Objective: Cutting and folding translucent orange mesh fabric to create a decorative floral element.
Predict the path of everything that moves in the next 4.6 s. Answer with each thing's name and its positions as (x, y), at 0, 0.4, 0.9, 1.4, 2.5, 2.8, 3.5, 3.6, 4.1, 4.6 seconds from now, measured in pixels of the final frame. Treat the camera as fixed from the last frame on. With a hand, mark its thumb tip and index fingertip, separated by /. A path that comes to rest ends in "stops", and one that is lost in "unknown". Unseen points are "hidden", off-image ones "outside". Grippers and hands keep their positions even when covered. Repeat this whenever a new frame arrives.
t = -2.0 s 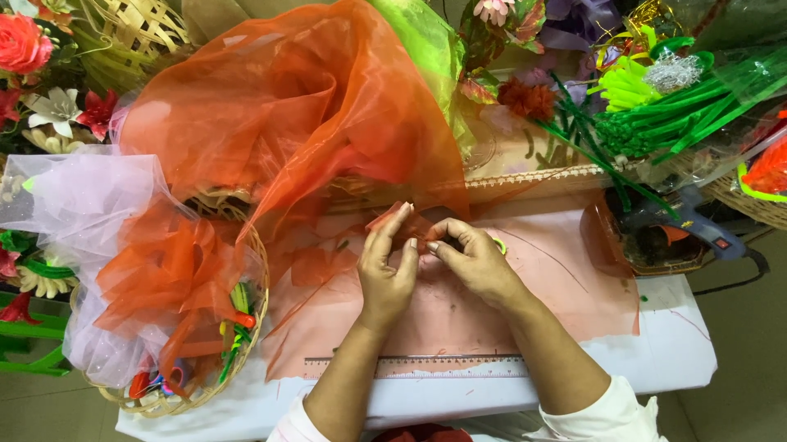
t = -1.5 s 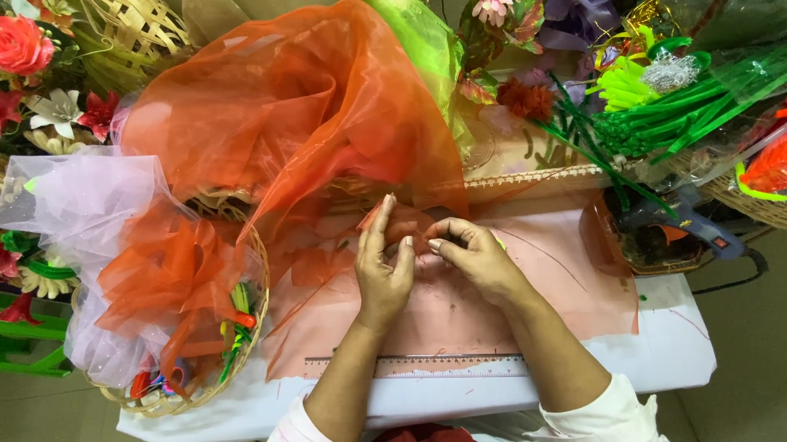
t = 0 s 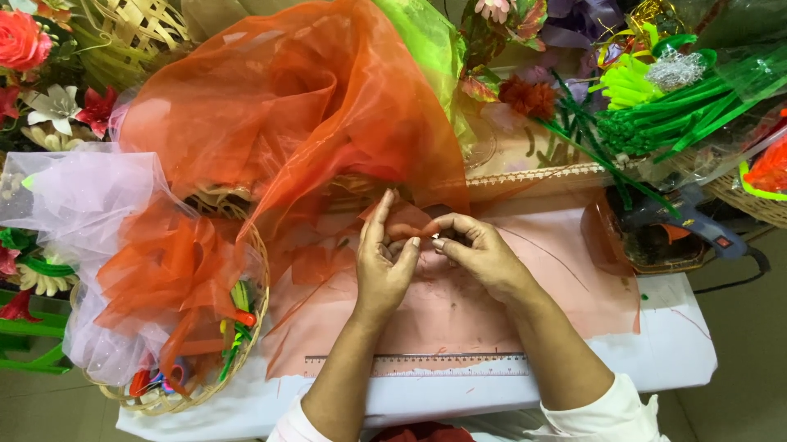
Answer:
left hand: (414, 243)/(385, 192) (406, 236)/(379, 192) (408, 229)/(380, 186) (409, 231)/(380, 189) (405, 233)/(386, 196) (404, 233)/(400, 198) (402, 232)/(402, 203) (404, 232)/(402, 202) (408, 231)/(381, 194) (406, 232)/(401, 200)

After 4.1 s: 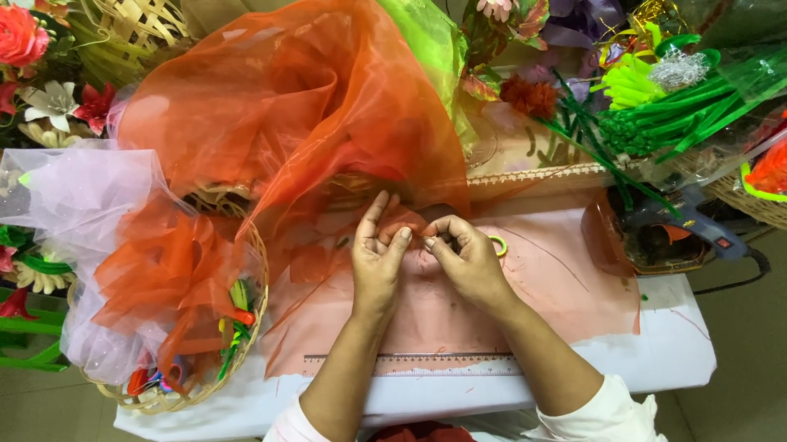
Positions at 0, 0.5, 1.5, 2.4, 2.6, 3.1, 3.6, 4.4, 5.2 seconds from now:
left hand: (409, 231)/(382, 193) (407, 231)/(402, 199) (407, 233)/(394, 196) (408, 235)/(395, 197) (406, 235)/(398, 199) (408, 232)/(404, 199) (416, 240)/(387, 186) (419, 245)/(391, 189) (430, 243)/(438, 214)

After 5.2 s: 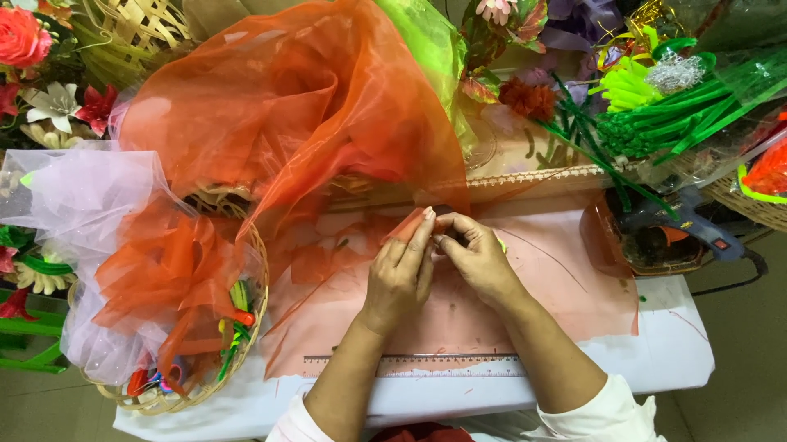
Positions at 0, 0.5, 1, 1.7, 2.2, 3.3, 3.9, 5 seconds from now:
left hand: (429, 244)/(437, 215) (424, 244)/(429, 212) (431, 249)/(442, 220) (413, 245)/(396, 195) (404, 232)/(395, 195) (407, 235)/(394, 193) (413, 245)/(393, 193) (409, 239)/(410, 205)
right hand: (429, 238)/(420, 226) (427, 240)/(418, 227) (435, 241)/(424, 231) (433, 241)/(426, 225) (431, 244)/(427, 234) (429, 245)/(423, 232) (430, 244)/(423, 230) (416, 250)/(413, 246)

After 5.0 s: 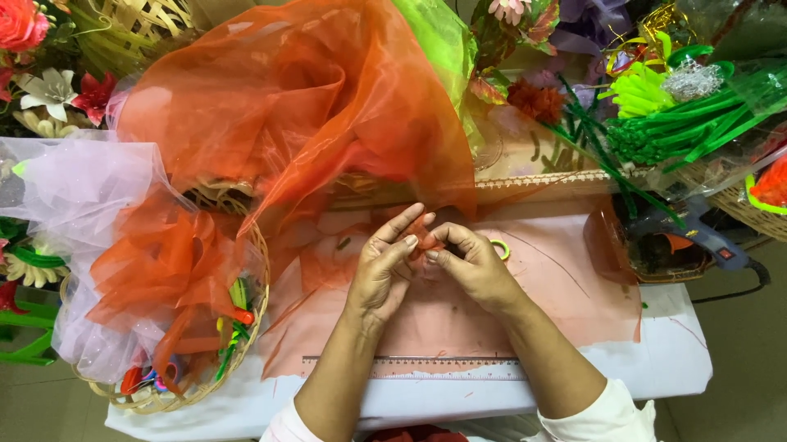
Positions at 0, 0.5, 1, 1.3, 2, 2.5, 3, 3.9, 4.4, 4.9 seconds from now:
small folded orange mesh piece: (422, 237) (417, 234) (418, 236) (417, 237) (418, 235) (416, 234) (417, 230) (417, 226) (414, 223) (420, 222)
left hand: (415, 240)/(416, 205) (411, 239)/(408, 205) (411, 240)/(412, 204) (413, 240)/(412, 204) (414, 238)/(413, 203) (417, 234)/(403, 200) (416, 238)/(397, 194) (422, 245)/(403, 195) (428, 243)/(423, 204) (440, 249)/(448, 217)
right hand: (423, 251)/(420, 246) (424, 249)/(424, 245) (420, 250)/(421, 246) (422, 249)/(422, 246) (420, 252)/(415, 249) (424, 246)/(422, 243) (434, 246)/(428, 235) (438, 244)/(432, 237) (436, 239)/(427, 215) (440, 235)/(428, 208)

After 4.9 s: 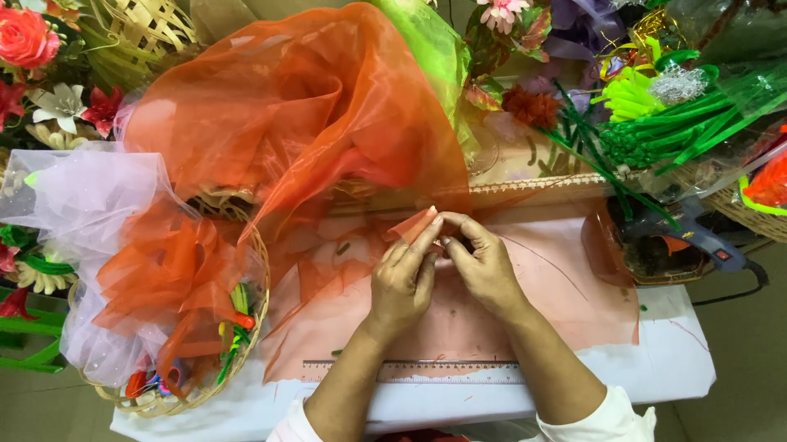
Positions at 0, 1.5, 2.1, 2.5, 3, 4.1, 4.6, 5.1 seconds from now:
small folded orange mesh piece: (416, 227) (416, 227) (426, 227) (415, 228) (417, 235) (421, 244) (418, 239) (417, 238)
left hand: (435, 253)/(442, 222) (427, 251)/(438, 219) (435, 258)/(446, 222) (418, 251)/(416, 208) (408, 244)/(401, 202) (410, 239)/(412, 215) stops
right hand: (435, 240)/(423, 213) (438, 241)/(430, 225) (434, 245)/(425, 227) (434, 248)/(428, 232) (434, 251)/(426, 236) (426, 258)/(417, 246) (427, 255)/(419, 247) (418, 254)/(415, 247)

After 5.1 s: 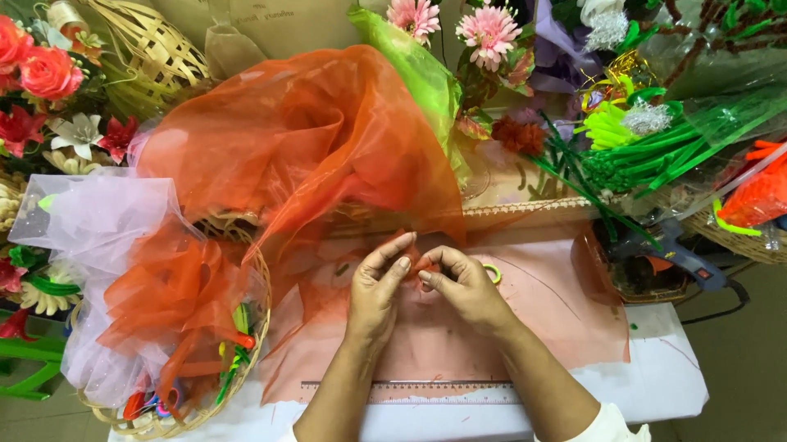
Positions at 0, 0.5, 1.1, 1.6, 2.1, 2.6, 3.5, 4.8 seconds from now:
left hand: (410, 260)/(407, 235) (412, 268)/(412, 235) (417, 267)/(415, 235) (426, 268)/(442, 250) (427, 270)/(444, 248) (429, 273)/(447, 247) (426, 270)/(407, 227) (407, 258)/(405, 233)
right hand: (415, 274)/(412, 266) (420, 271)/(415, 264) (427, 265)/(419, 256) (432, 267)/(423, 256) (428, 261)/(425, 262) (433, 259)/(424, 252) (431, 267)/(426, 254) (420, 274)/(417, 268)

